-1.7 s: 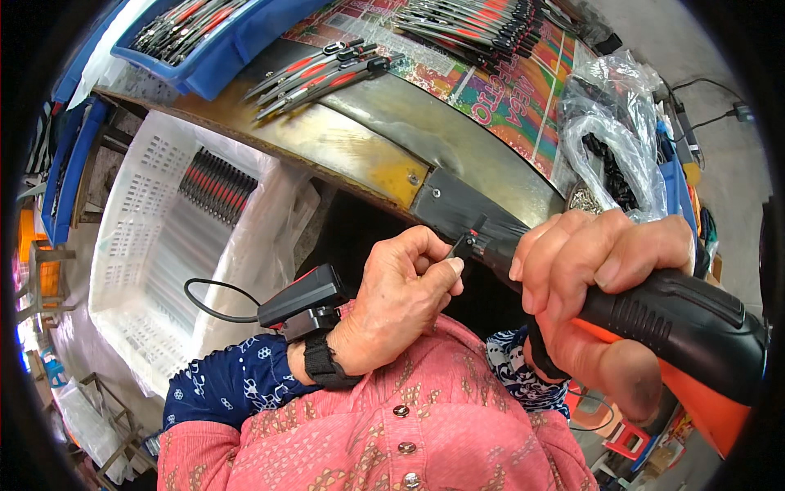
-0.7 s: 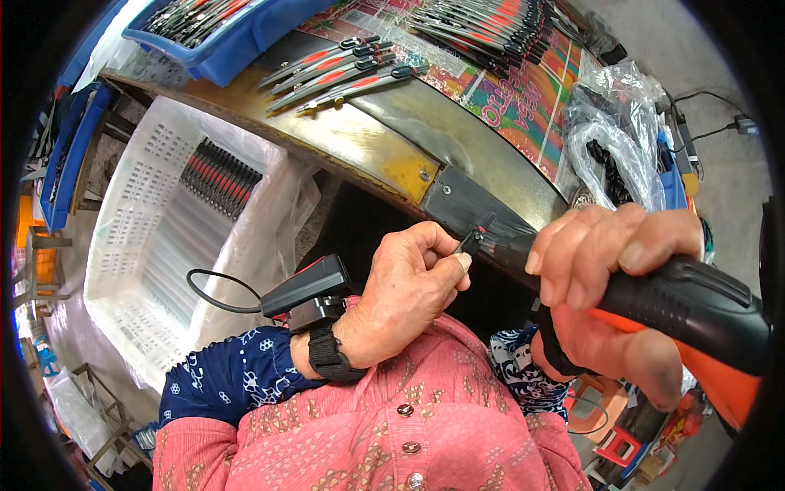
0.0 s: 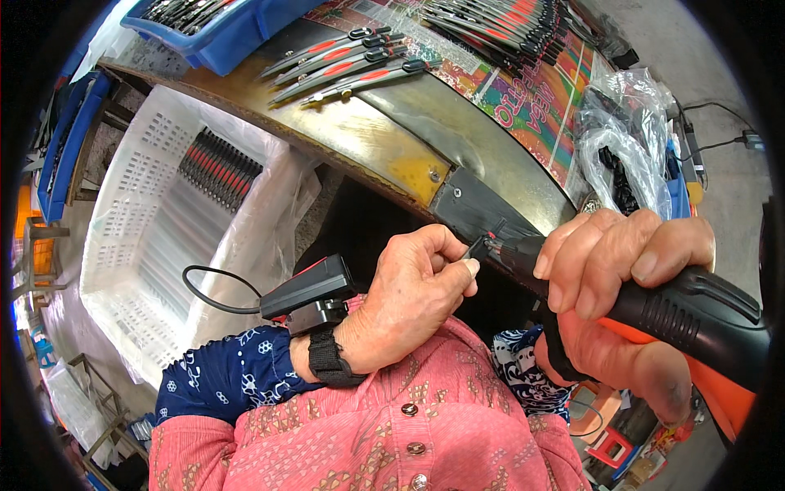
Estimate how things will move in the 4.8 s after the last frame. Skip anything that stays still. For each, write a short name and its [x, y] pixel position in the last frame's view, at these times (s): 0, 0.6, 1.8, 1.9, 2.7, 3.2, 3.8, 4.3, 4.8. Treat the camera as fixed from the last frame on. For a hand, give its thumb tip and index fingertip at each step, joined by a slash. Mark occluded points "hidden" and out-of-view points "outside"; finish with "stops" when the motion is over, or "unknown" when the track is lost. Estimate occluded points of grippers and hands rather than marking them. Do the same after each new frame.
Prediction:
orange and black electric screwdriver: [671, 322] [663, 289] [683, 353] [682, 350] [686, 330] [677, 314] [682, 348] [679, 355] [675, 340]
grey and red drawing compass: [465, 258] [463, 259] [376, 81] [379, 81] hidden hidden hidden [374, 81] [374, 81]
grey and red drawing compass: hidden hidden hidden hidden hidden [493, 33] [535, 58] [454, 254] [462, 257]
left hand: [476, 263]/[470, 267] [474, 263]/[465, 268] [394, 100]/[399, 84] [396, 98]/[402, 83] [502, 53]/[513, 39] [507, 50]/[518, 40] [556, 76]/[561, 52] [465, 251]/[461, 235] [471, 252]/[468, 256]
right hand: [665, 444]/[657, 267] [667, 431]/[640, 243] [592, 409]/[673, 306] [592, 407]/[672, 305] [638, 364]/[660, 281] [609, 350]/[656, 276] [641, 401]/[674, 305] [657, 441]/[672, 310] [657, 430]/[661, 294]

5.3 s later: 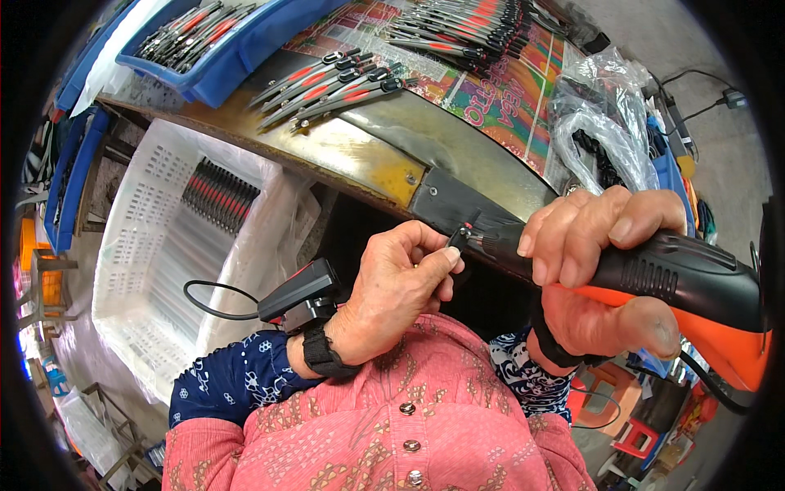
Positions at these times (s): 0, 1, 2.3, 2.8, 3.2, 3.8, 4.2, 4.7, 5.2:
orange and black electric screwdriver: [653, 281] [637, 269] [621, 226] [615, 219] [600, 185] [591, 181] [609, 175] [642, 197] [662, 276]
right hand: [657, 391]/[615, 228] [658, 400]/[604, 221] [661, 398]/[583, 172] [651, 371]/[577, 167] [591, 247]/[547, 148] [594, 236]/[541, 150] [537, 206]/[534, 152] [502, 193]/[527, 154] [642, 311]/[610, 184]

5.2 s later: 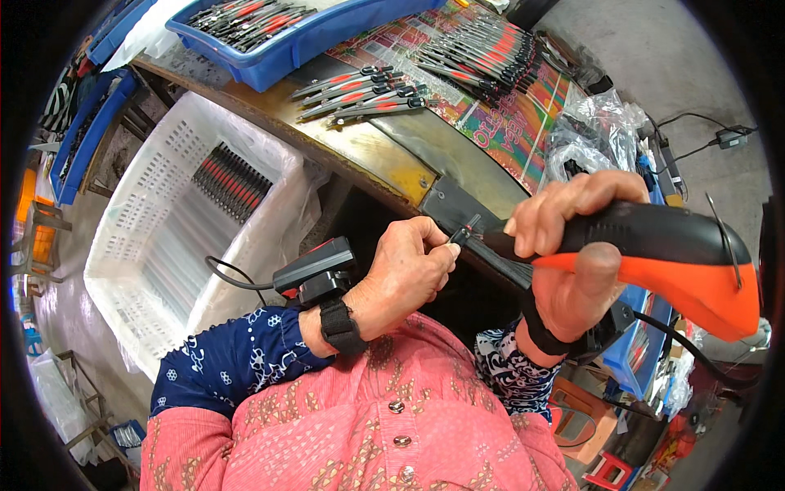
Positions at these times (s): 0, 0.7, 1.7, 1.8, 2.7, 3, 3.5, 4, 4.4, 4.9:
orange and black electric screwdriver: [623, 245] [580, 265] [503, 286] [503, 283] [500, 276] [502, 279] [497, 280] [494, 277] [485, 279] [549, 261]
grey and red drawing compass: [448, 245] [443, 259] [446, 260] [445, 260] [441, 258] [440, 261] [433, 268] [431, 267] [426, 268] [356, 132]
left hand: [458, 249]/[449, 254] [450, 258]/[445, 262] [456, 252]/[455, 248] [456, 252]/[454, 242] [440, 269]/[443, 236] [439, 272]/[442, 239] [433, 259]/[437, 242] [430, 247]/[436, 241] [427, 235]/[435, 238] [379, 132]/[377, 131]
right hand: [605, 257]/[584, 187] [500, 262]/[527, 239] [440, 291]/[459, 278] [440, 290]/[460, 277] [436, 296]/[460, 276] [439, 299]/[460, 282] [436, 301]/[457, 281] [430, 302]/[450, 282] [425, 302]/[446, 281] [474, 277]/[497, 251]

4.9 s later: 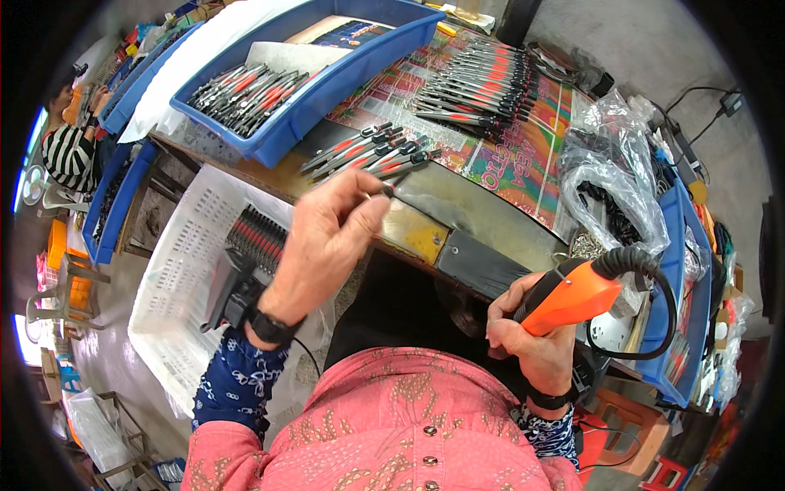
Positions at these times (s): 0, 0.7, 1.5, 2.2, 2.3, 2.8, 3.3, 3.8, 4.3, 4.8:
orange and black electric screwdriver: [565, 300] [569, 293] [573, 291] [575, 293] [575, 293] [571, 293] [568, 289] [556, 276] [547, 268] [548, 272]
bunch of grey and red drawing compasses: [365, 153] [368, 150] [372, 156] [386, 162] [386, 166] [368, 156] [207, 250] [228, 301] [229, 296] [224, 281]
left hand: [382, 200]/[382, 197] [395, 174]/[355, 138] [394, 165]/[383, 136] [394, 174]/[384, 154] [393, 174]/[385, 155] [370, 165]/[380, 138] [229, 256]/[231, 251] [233, 294]/[232, 293] [227, 293]/[232, 291] [232, 307]/[231, 303]
right hand: [492, 325]/[513, 296] [494, 322]/[514, 299] [511, 322]/[527, 291] [508, 329]/[525, 294] [510, 326]/[526, 294] [522, 319]/[537, 286] [531, 308]/[544, 285] [539, 294]/[540, 270] [533, 279]/[534, 262] [538, 281]/[536, 264]

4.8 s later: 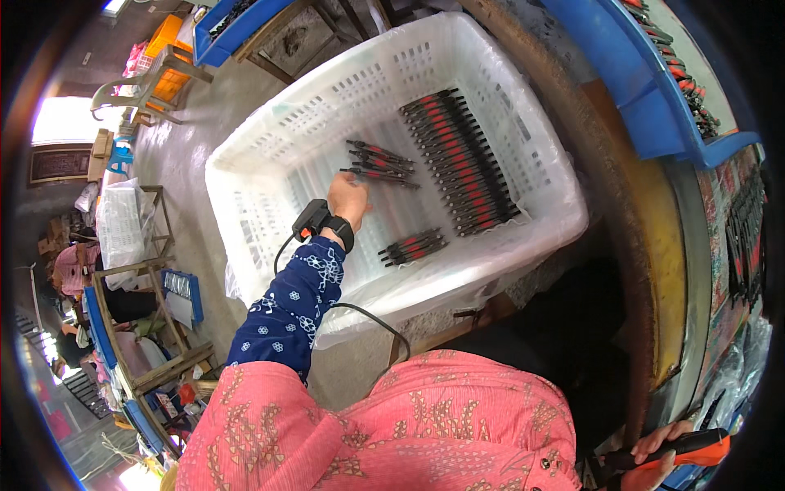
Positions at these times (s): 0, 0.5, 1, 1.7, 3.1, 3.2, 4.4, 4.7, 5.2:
grey and red drawing compass: hidden hidden [377, 170] [388, 198] [411, 228] stops
grey and red drawing compass: [383, 178] [383, 178] [383, 178] [383, 178] [383, 178] [383, 178] [397, 207] [398, 219] [404, 222]
left hand: [362, 184]/[362, 176] [376, 182]/[382, 168] [367, 178]/[374, 168] [380, 205]/[380, 198] [401, 234]/[407, 225] [401, 234]/[407, 226] [385, 212]/[387, 203] [388, 223]/[390, 214] [396, 228]/[400, 220]

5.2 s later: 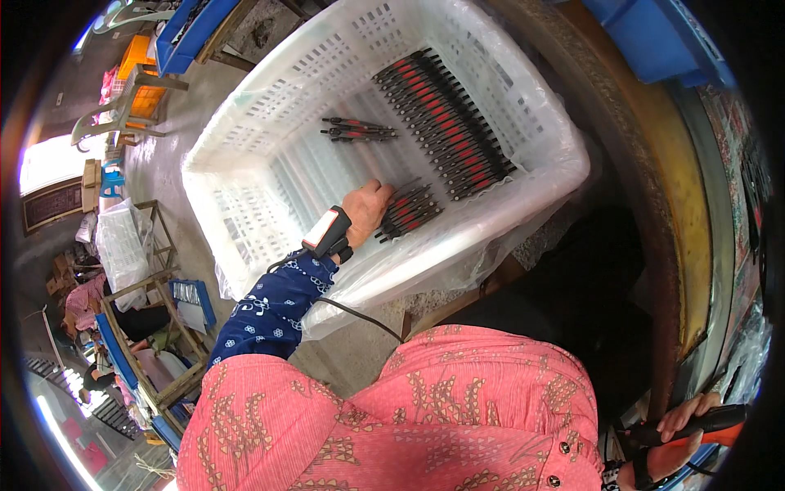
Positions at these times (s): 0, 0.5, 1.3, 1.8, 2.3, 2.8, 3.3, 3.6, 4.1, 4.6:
grey and red drawing compass: hidden hidden [359, 133] [357, 142] [389, 189] stops
grey and red drawing compass: hidden hidden hidden [365, 144] [365, 144] [365, 144] [367, 148] [377, 175] [377, 174] [386, 181]
left hand: [387, 201]/[390, 192] [389, 199]/[386, 192] [341, 140]/[347, 128] [343, 147]/[346, 139] [380, 192]/[381, 186] [367, 175]/[372, 166] [348, 156]/[354, 149] [362, 183]/[365, 176] [367, 179]/[372, 169] [376, 187]/[380, 179]

